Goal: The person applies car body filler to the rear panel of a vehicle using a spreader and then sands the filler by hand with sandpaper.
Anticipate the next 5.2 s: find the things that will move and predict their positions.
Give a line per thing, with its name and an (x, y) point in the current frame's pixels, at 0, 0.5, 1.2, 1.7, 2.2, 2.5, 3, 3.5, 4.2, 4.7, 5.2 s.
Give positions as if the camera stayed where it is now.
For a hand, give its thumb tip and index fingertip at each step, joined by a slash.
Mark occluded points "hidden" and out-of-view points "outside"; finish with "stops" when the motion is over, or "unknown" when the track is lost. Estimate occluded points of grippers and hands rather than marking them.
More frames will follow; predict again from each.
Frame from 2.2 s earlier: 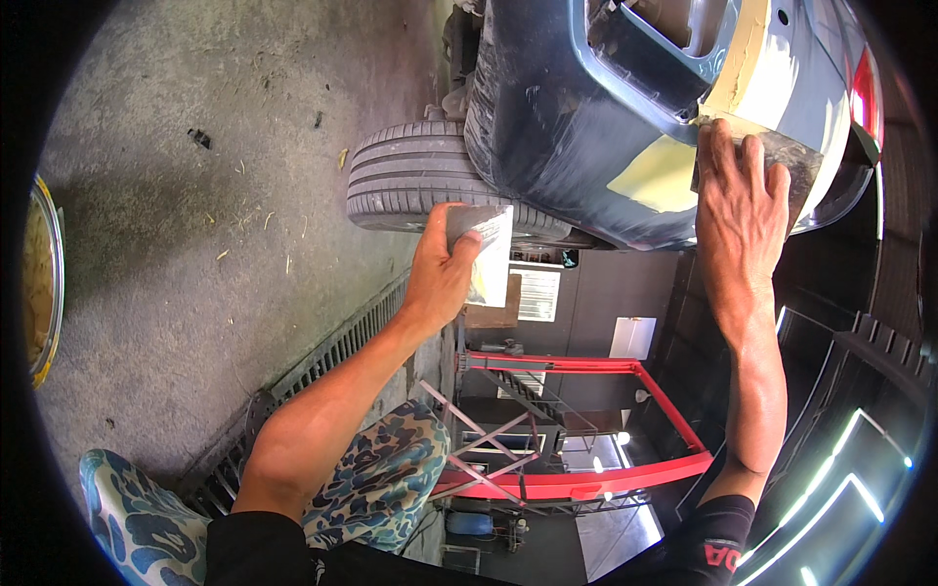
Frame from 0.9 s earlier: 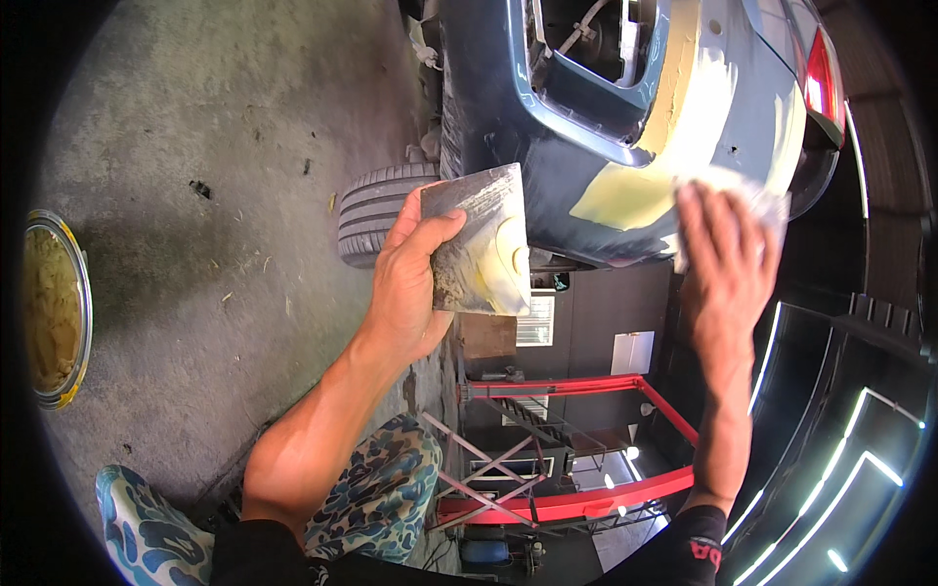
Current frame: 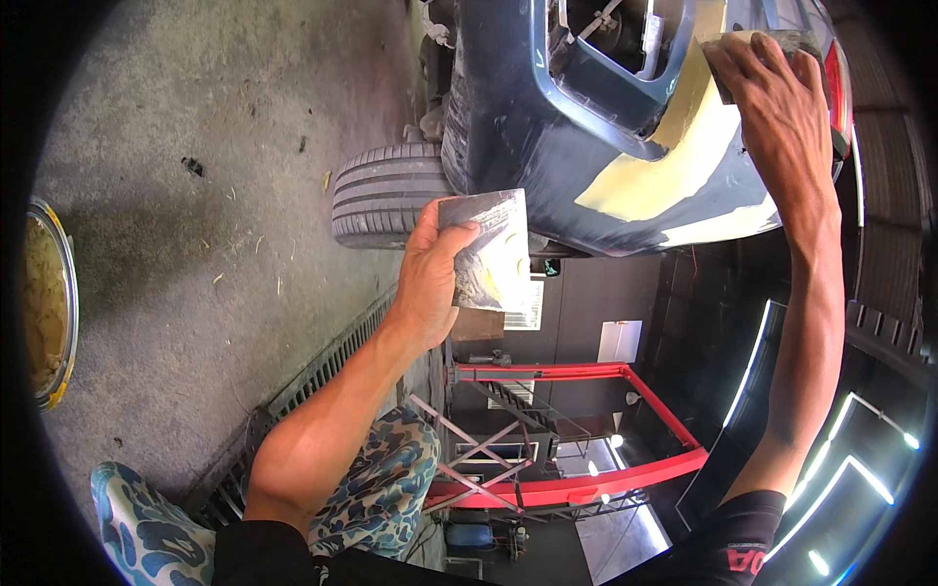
metal scraper plate with yellow filler: (485, 251) (484, 261) (470, 273) (463, 274) (491, 273) (506, 262) (509, 253) (499, 251) (495, 263) (486, 269) (482, 262)
flat metal filler spreader: (762, 70) (743, 129) (713, 180) (696, 192) (615, 260) (597, 304) (771, 101) (764, 65) (738, 136) (715, 177) (681, 204)
left hand: (474, 227)/(477, 204) (473, 240)/(475, 216) (462, 252)/(462, 230) (456, 256)/(458, 234) (481, 252)/(483, 229) (490, 237)/(501, 207) (490, 223)/(502, 195) (485, 226)/(494, 202) (484, 238)/(490, 215) (475, 246)/(479, 223) (472, 241)/(475, 217)
right hand: (749, 83)/(725, 53) (722, 146)/(703, 101) (684, 195)/(677, 147) (670, 210)/(662, 159) (611, 299)/(605, 240) (578, 347)/(567, 314) (759, 124)/(727, 67) (760, 82)/(728, 44) (716, 154)/(699, 107) (681, 190)/(680, 144) (660, 225)/(657, 173)

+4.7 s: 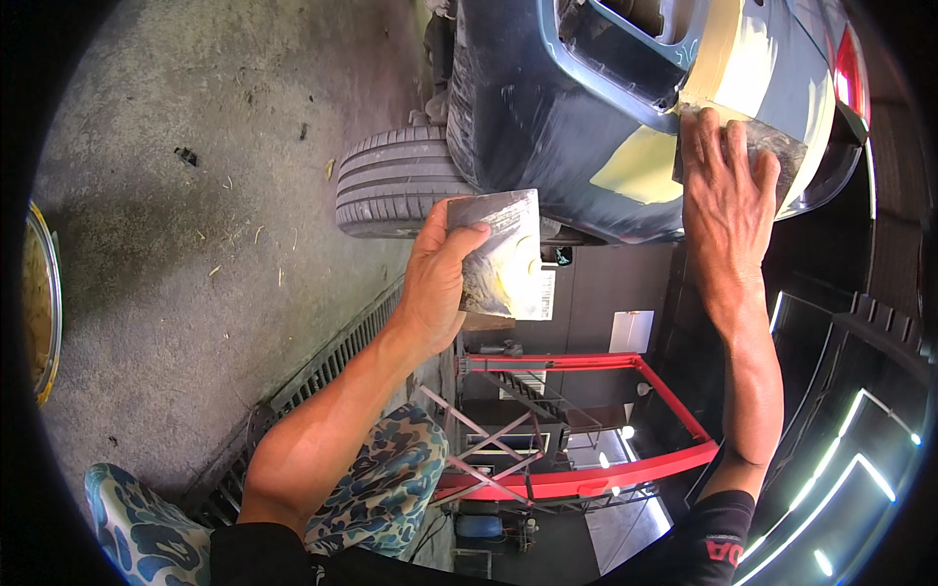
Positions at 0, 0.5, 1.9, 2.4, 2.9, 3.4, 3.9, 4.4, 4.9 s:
metal scraper plate with yellow filler: (495, 253) (491, 247) (509, 236) (502, 249) (492, 257) (486, 257) (504, 247) (496, 228) (503, 235)
flat metal filler spreader: (740, 155) (706, 183) (785, 49) (758, 129) (730, 167) (706, 179) (597, 298) (797, 75) (774, 39)
left hand: (483, 228)/(488, 204) (480, 223)/(483, 197) (495, 210)/(502, 185) (489, 225)/(496, 201) (480, 232)/(484, 208) (472, 234)/(477, 210) (492, 211)/(502, 179) (477, 199)/(482, 175) (487, 207)/(494, 185)
right hand: (704, 169)/(703, 119) (684, 207)/(680, 150) (782, 70)/(748, 25) (729, 148)/(718, 98) (697, 180)/(696, 128) (684, 196)/(679, 141) (581, 339)/(577, 297) (782, 94)/(752, 39) (765, 55)/(732, 15)

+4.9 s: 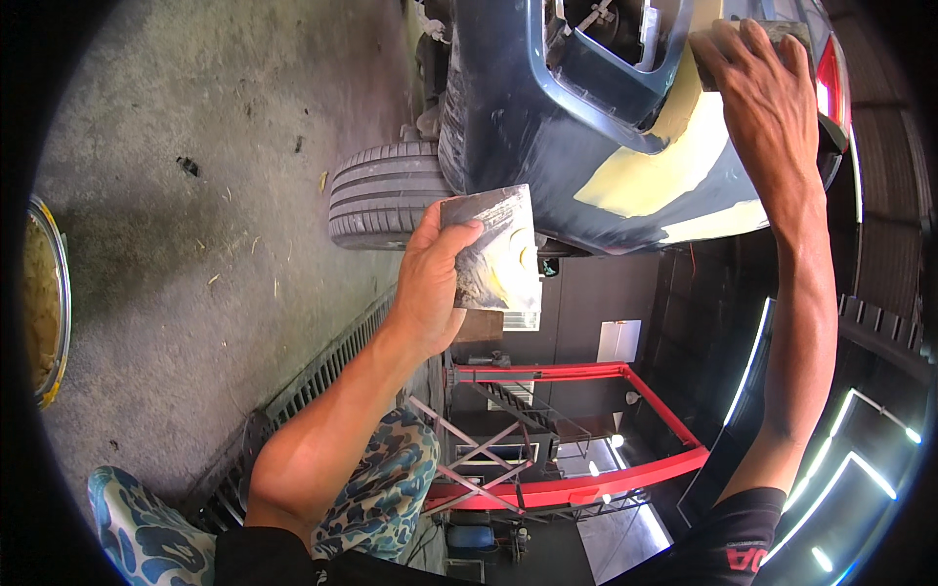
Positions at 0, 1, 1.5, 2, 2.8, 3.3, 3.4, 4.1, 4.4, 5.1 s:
metal scraper plate with yellow filler: (491, 249) (483, 269) (481, 262) (502, 263) (452, 257) (436, 259) (434, 260) (446, 255) (505, 296) (489, 256)
flat metal filler spreader: (750, 57) (707, 174) (681, 194) (577, 308) (737, 126) (714, 163) (711, 167) (671, 286) (541, 339) (634, 200)
left hand: (476, 223)/(482, 202) (472, 246)/(477, 224) (469, 237)/(473, 217) (486, 227)/(495, 194) (443, 235)/(436, 201) (422, 241)/(419, 214) (420, 241)/(419, 214) (435, 233)/(431, 204) (494, 270)/(505, 235) (470, 218)/(468, 179)
right hand: (742, 73)/(711, 36) (679, 192)/(669, 142) (669, 215)/(652, 158) (564, 342)/(556, 304) (731, 137)/(714, 103) (707, 184)/(685, 144) (705, 188)/(681, 148) (652, 287)/(678, 277) (516, 369)/(525, 359) (659, 182)/(648, 178)

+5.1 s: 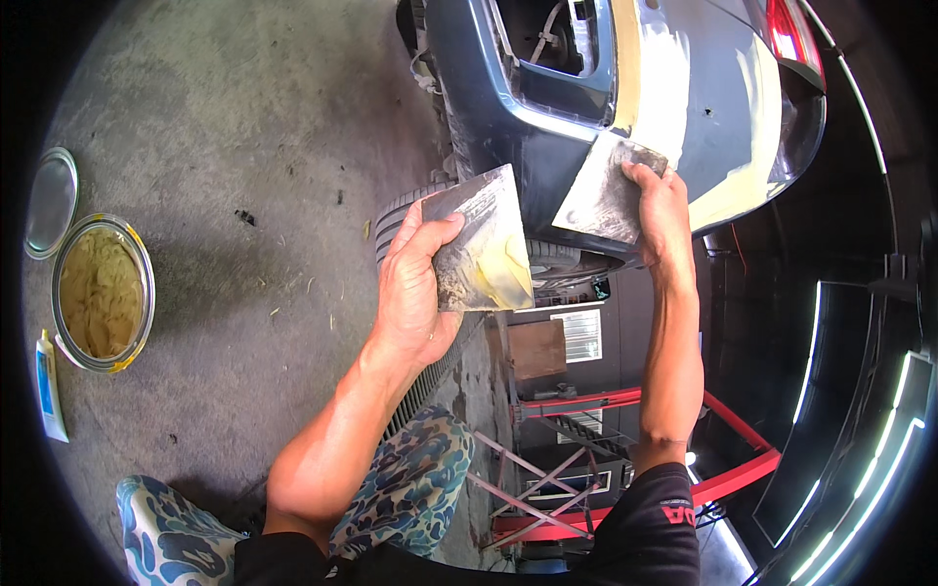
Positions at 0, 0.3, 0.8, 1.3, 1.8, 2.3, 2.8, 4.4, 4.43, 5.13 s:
metal scraper plate with yellow filler: (478, 245) (473, 242) (478, 245) (482, 242) (479, 235) (488, 247) (504, 309) (471, 258) (470, 256) (487, 282)
flat metal filler spreader: (611, 188) (611, 184) (622, 168) (636, 132) (642, 88) (669, 222) (578, 322) (610, 167) (608, 165) (530, 306)
left hand: (453, 215)/(456, 192) (448, 216)/(452, 195) (451, 214)/(457, 196) (458, 213)/(462, 190) (455, 207)/(459, 187) (476, 226)/(483, 201) (502, 289)/(507, 269) (459, 236)/(462, 210) (458, 235)/(461, 209) (475, 261)/(479, 233)
right hand: (628, 166)/(619, 166) (631, 160)/(620, 159) (638, 141)/(629, 145) (644, 101)/(646, 108) (646, 51)/(657, 61) (658, 261)/(677, 207) (564, 360)/(554, 330) (626, 140)/(631, 149) (626, 139)/(631, 148) (521, 343)/(523, 329)

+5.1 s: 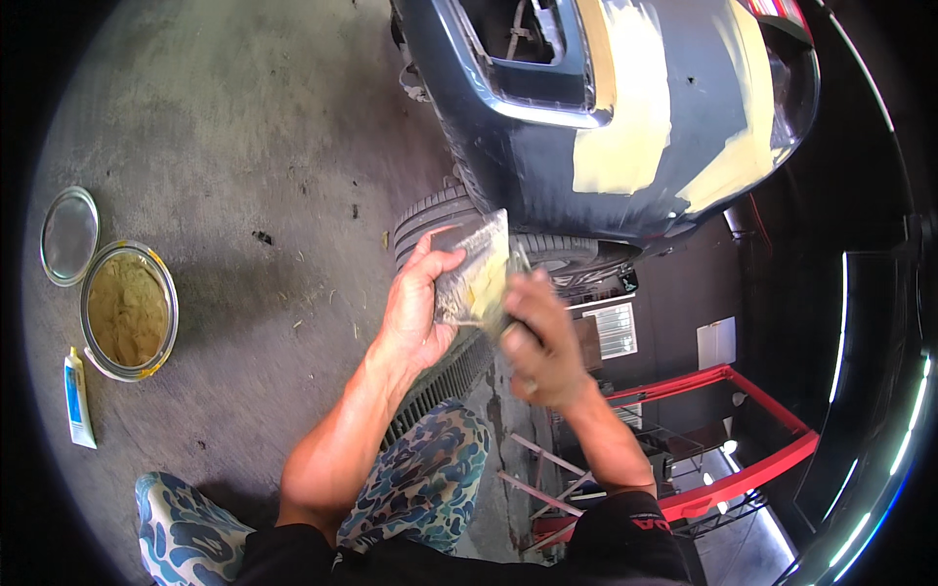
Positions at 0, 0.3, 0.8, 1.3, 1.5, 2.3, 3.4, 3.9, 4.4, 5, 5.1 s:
metal scraper plate with yellow filler: (471, 272) (449, 285) (417, 276) (448, 281) (452, 271) (419, 244) (427, 267) (428, 270) (433, 274) stops
flat metal filler spreader: (511, 293) (539, 309) (483, 340) (527, 307) (536, 295) (653, 131) (671, 105) (676, 100) (671, 90) (656, 112) (671, 126)
left hand: (455, 252)/(460, 225) (445, 271)/(449, 246) (420, 275)/(416, 245) (444, 269)/(440, 237) (449, 264)/(445, 231) (410, 235)/(401, 209) (421, 256)/(414, 234) (424, 260)/(417, 238) (430, 265)/(423, 243) stops
right hand: (509, 332)/(502, 317) (533, 340)/(519, 319) (480, 376)/(462, 366) (518, 333)/(509, 316) (528, 324)/(519, 304) (668, 166)/(617, 145) (671, 129)/(633, 110) (673, 120)/(640, 104) (680, 115)/(646, 97) (667, 140)/(629, 116) (675, 161)/(637, 134)

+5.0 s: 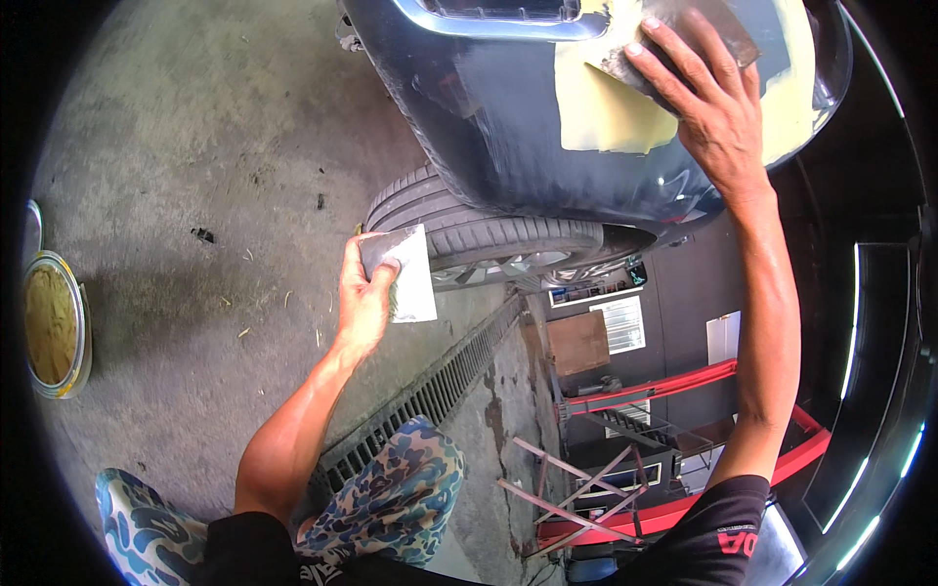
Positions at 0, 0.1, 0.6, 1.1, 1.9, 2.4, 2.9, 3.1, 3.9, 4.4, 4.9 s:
metal scraper plate with yellow filler: (399, 275) (404, 276) (441, 273) (430, 251) (416, 248) (408, 256) (417, 255) (413, 254) (403, 253) (433, 261) (420, 233)
flat metal filler spreader: (674, 51) (695, 67) (536, 287) (687, 76) (681, 61) (669, 105) (684, 37) (687, 64) (633, 122) (475, 316) (655, 154)
left hand: (396, 265)/(388, 238) (398, 265)/(391, 238) (427, 246)/(428, 203) (412, 230)/(413, 188) (399, 231)/(399, 195) (393, 238)/(389, 209) (398, 237)/(393, 209) (397, 236)/(394, 208) (388, 235)/(385, 207) (416, 239)/(420, 203) (397, 211)/(403, 172)
right hand: (691, 90)/(640, 55) (702, 116)/(654, 75) (528, 350)/(500, 342) (679, 110)/(639, 52) (668, 89)/(636, 40) (659, 130)/(628, 84) (669, 74)/(640, 25) (678, 88)/(640, 35) (605, 139)/(604, 87) (468, 350)/(449, 329) (616, 173)/(618, 128)

